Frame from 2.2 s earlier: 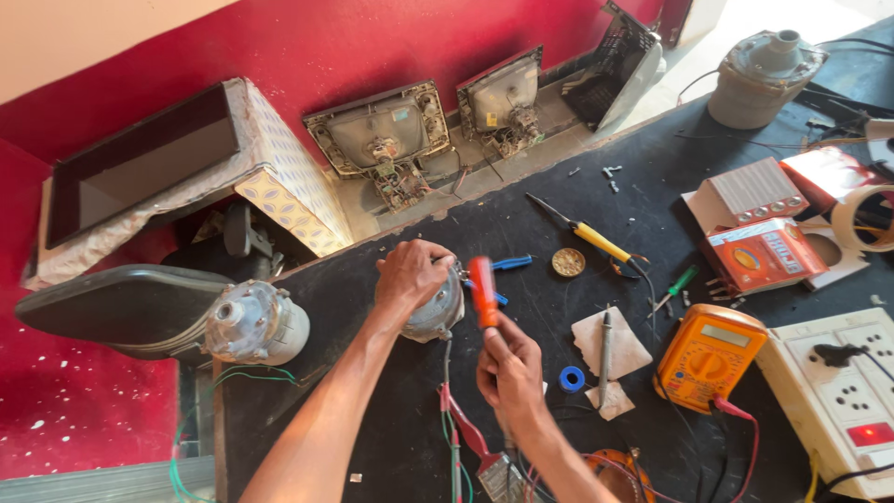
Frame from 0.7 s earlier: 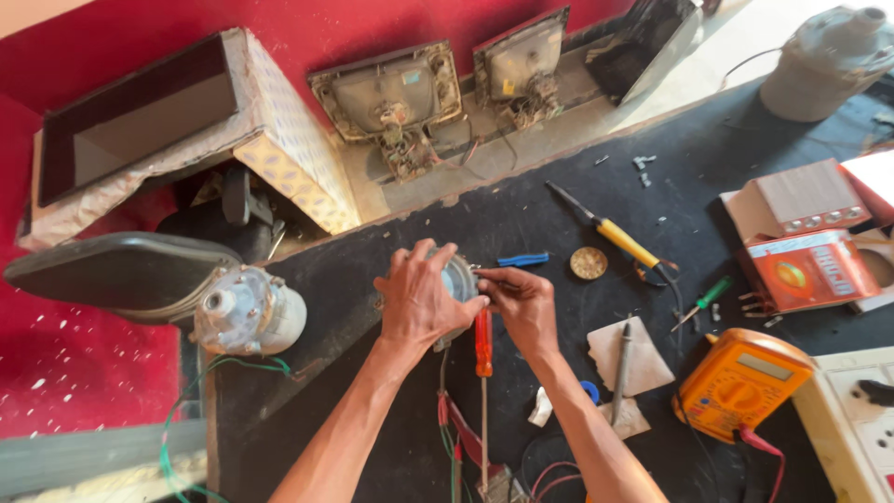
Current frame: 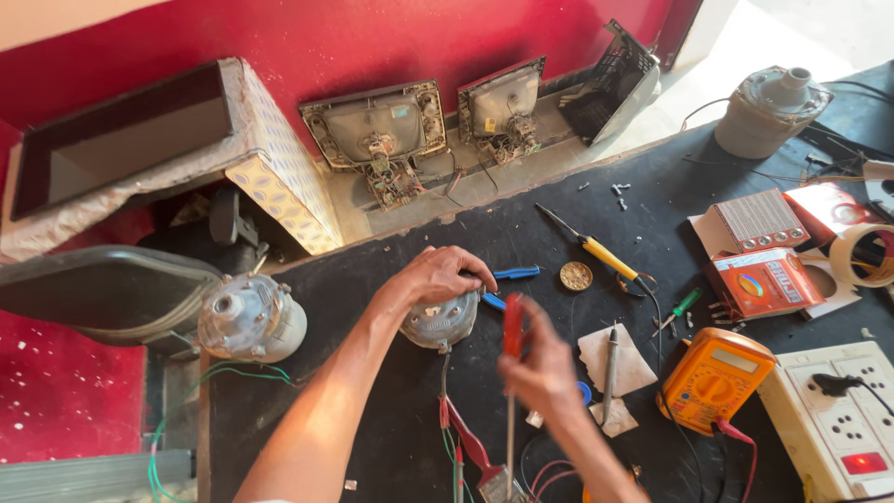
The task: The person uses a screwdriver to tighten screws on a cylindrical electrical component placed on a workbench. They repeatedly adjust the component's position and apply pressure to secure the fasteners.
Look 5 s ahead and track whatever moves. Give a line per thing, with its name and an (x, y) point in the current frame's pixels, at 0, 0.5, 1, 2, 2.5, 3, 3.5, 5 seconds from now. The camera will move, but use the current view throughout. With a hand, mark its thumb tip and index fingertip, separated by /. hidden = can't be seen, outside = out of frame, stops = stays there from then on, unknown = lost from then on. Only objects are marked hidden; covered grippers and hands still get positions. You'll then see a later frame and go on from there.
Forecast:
red-handled screwdriver: (511, 352) (469, 287) (446, 289) (402, 322) (451, 291) (526, 334) (527, 337) (411, 169)
grey cylindrical horn driver unit: (439, 312) (443, 313) (449, 313) (443, 315) (439, 316) (443, 299) stops
left hand: (477, 289)/(489, 288) (489, 293)/(485, 280) (490, 288)/(489, 271) (491, 261)/(501, 255) (475, 322)/(485, 279) (491, 317)/(433, 246) (479, 306)/(441, 258) (487, 313)/(428, 247)
right hand: (506, 362)/(520, 303) (460, 300)/(496, 228) (442, 301)/(476, 229) (413, 304)/(366, 262) (465, 278)/(444, 214) (495, 293)/(492, 286) (487, 290)/(485, 290) (398, 172)/(391, 112)

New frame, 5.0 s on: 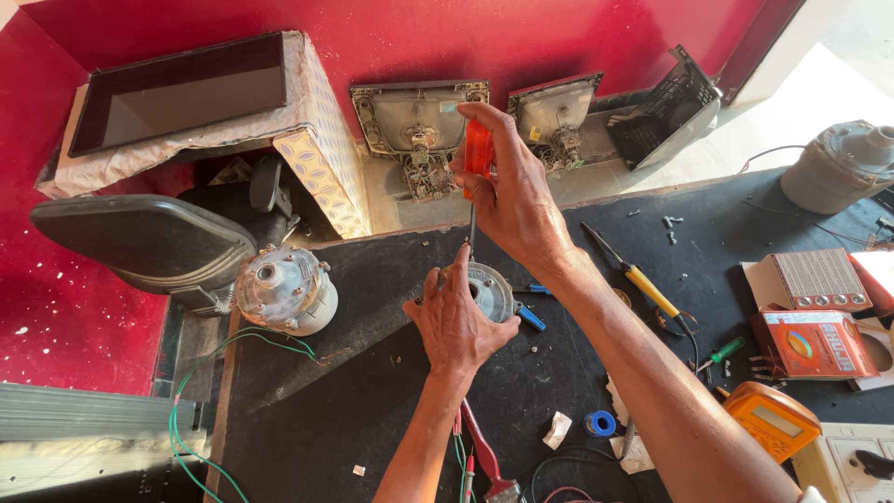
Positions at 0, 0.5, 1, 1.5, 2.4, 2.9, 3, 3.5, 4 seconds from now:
red-handled screwdriver: (478, 168) (481, 174) (478, 184) (477, 185) (480, 181) (415, 231) (413, 232) (413, 219) (402, 225)
left hand: (516, 323)/(466, 248) (517, 321)/(466, 248) (516, 321)/(465, 248) (513, 320)/(464, 247) (519, 321)/(415, 274) (517, 317)/(402, 304) (519, 316)/(401, 304) (525, 313)/(405, 301) (514, 318)/(410, 297)
right hand: (460, 168)/(465, 106) (441, 173)/(464, 113) (461, 164)/(453, 96) (467, 164)/(463, 97) (472, 177)/(469, 96) (402, 233)/(392, 158) (403, 233)/(392, 161) (385, 243)/(404, 168) (379, 238)/(363, 161)

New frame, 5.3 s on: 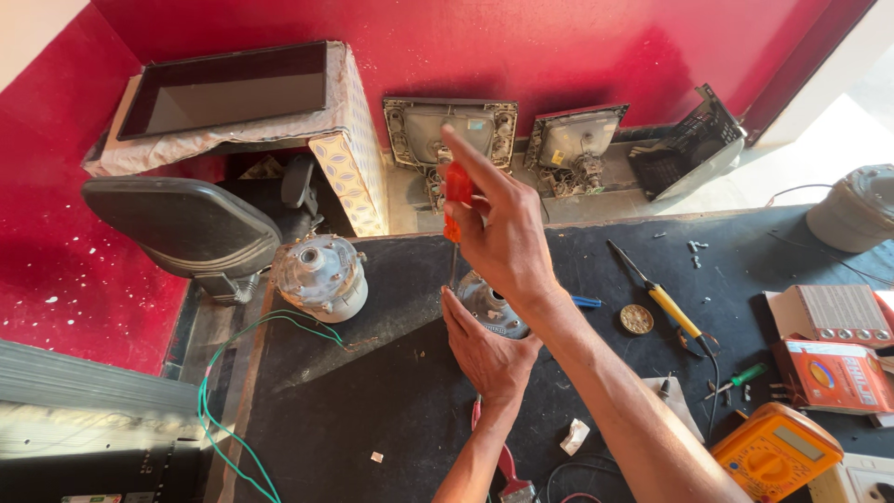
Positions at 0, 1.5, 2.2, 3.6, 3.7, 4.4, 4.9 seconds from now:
red-handled screwdriver: (455, 210) (535, 272) (539, 275) (515, 265) (519, 259) (462, 211) (454, 213)
right hand: (444, 202)/(441, 132) (521, 280)/(547, 197) (523, 283)/(547, 202) (492, 287)/(514, 205) (503, 257)/(523, 191) (442, 213)/(456, 154) (444, 220)/(447, 146)

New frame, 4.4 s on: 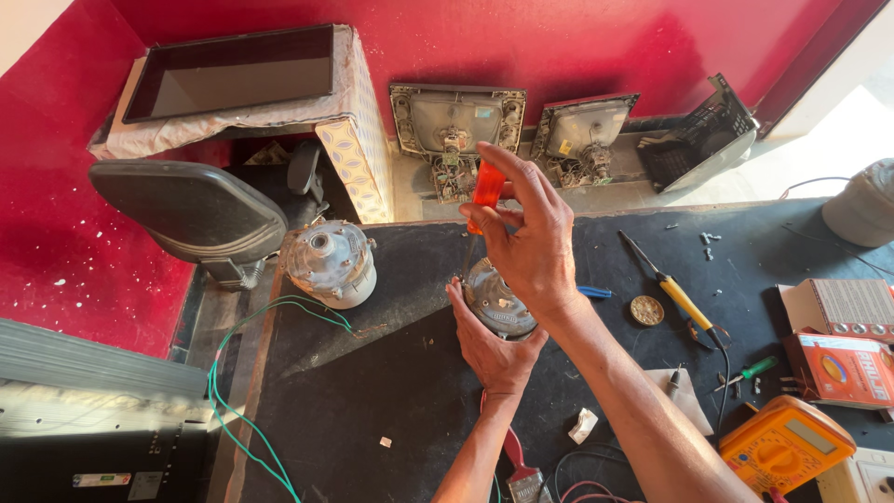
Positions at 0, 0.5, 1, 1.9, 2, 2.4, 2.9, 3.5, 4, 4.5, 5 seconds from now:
red-handled screwdriver: (483, 203) (476, 204) (640, 225) (623, 299) stops
grey cylindrical horn driver unit: (501, 298) (505, 298) (515, 293) (521, 285) (517, 286) (516, 290) (512, 290) (514, 287) (515, 284) (519, 287) (516, 298)
left hand: (554, 316)/(449, 284) (553, 315)/(449, 281) (559, 318)/(461, 275) (543, 321)/(510, 242) (544, 319)/(512, 244) (542, 291)/(511, 254) (529, 276)/(505, 260) (544, 317)/(506, 253) (550, 308)/(514, 257) (548, 325)/(529, 242) (533, 335)/(561, 286)
right hand: (464, 204)/(481, 144) (467, 211)/(473, 135) (650, 231)/(716, 217) (557, 309)/(566, 286) (551, 306)/(557, 284) (548, 304)/(550, 288) stops

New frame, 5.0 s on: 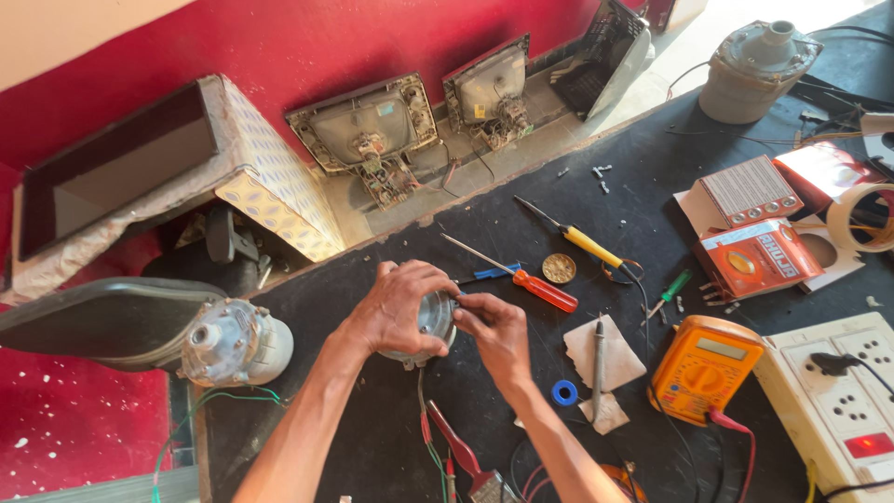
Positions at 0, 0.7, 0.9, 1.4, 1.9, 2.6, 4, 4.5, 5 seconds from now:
red-handled screwdriver: (522, 278) (515, 283) (509, 287) (556, 288) (587, 294) (563, 293) (497, 268) stops
left hand: (439, 356)/(452, 297) (439, 351)/(456, 311) (442, 344)/(455, 306) (445, 339)/(453, 298) (447, 336)/(455, 296) (445, 335)/(454, 297) (440, 360)/(445, 291) (448, 345)/(433, 274) (438, 343)/(437, 283)
right hand: (456, 313)/(454, 299) (519, 308)/(519, 283) (512, 297)/(516, 286) (547, 287)/(565, 275) (560, 287)/(586, 284) (544, 291)/(569, 286) (496, 286)/(502, 256) (468, 311)/(467, 291) (447, 339)/(446, 311)

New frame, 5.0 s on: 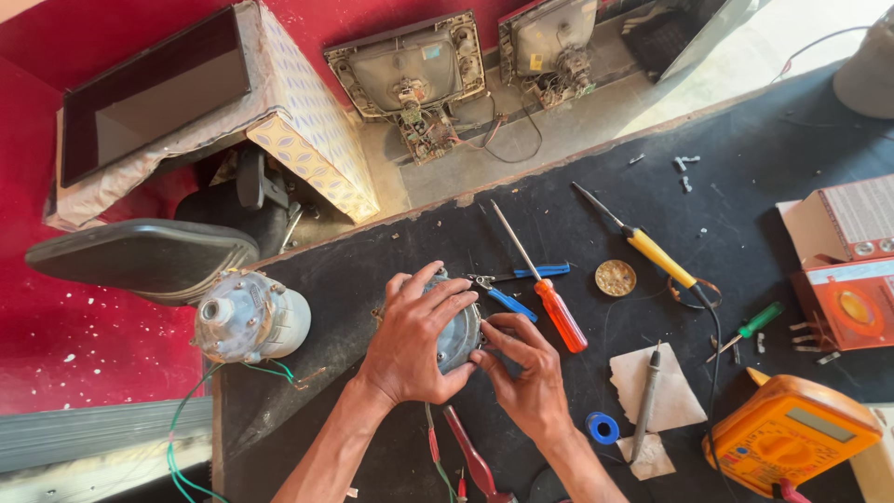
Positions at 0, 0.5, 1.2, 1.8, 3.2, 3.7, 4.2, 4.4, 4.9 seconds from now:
red-handled screwdriver: (545, 289) (544, 282) (577, 363) (588, 377) (588, 394) (592, 433) (639, 402) (638, 391) (594, 368)
grey cylindrical horn driver unit: (439, 328) (436, 337) (434, 339) (432, 341) (432, 345) (437, 356) (454, 341) stops
left hand: (465, 366)/(471, 295) (494, 366)/(452, 292) (480, 368)/(461, 313) (470, 376)/(459, 316) (472, 386)/(469, 325) (423, 425)/(488, 351) (479, 388)/(504, 321) stops
right hand: (476, 358)/(478, 325) (541, 304)/(550, 281) (559, 349)/(577, 337) (553, 354)/(576, 350) (561, 373)/(583, 367) (556, 412)/(585, 400) (603, 374)/(631, 372) (605, 363)/(634, 364) (581, 344)/(606, 342)

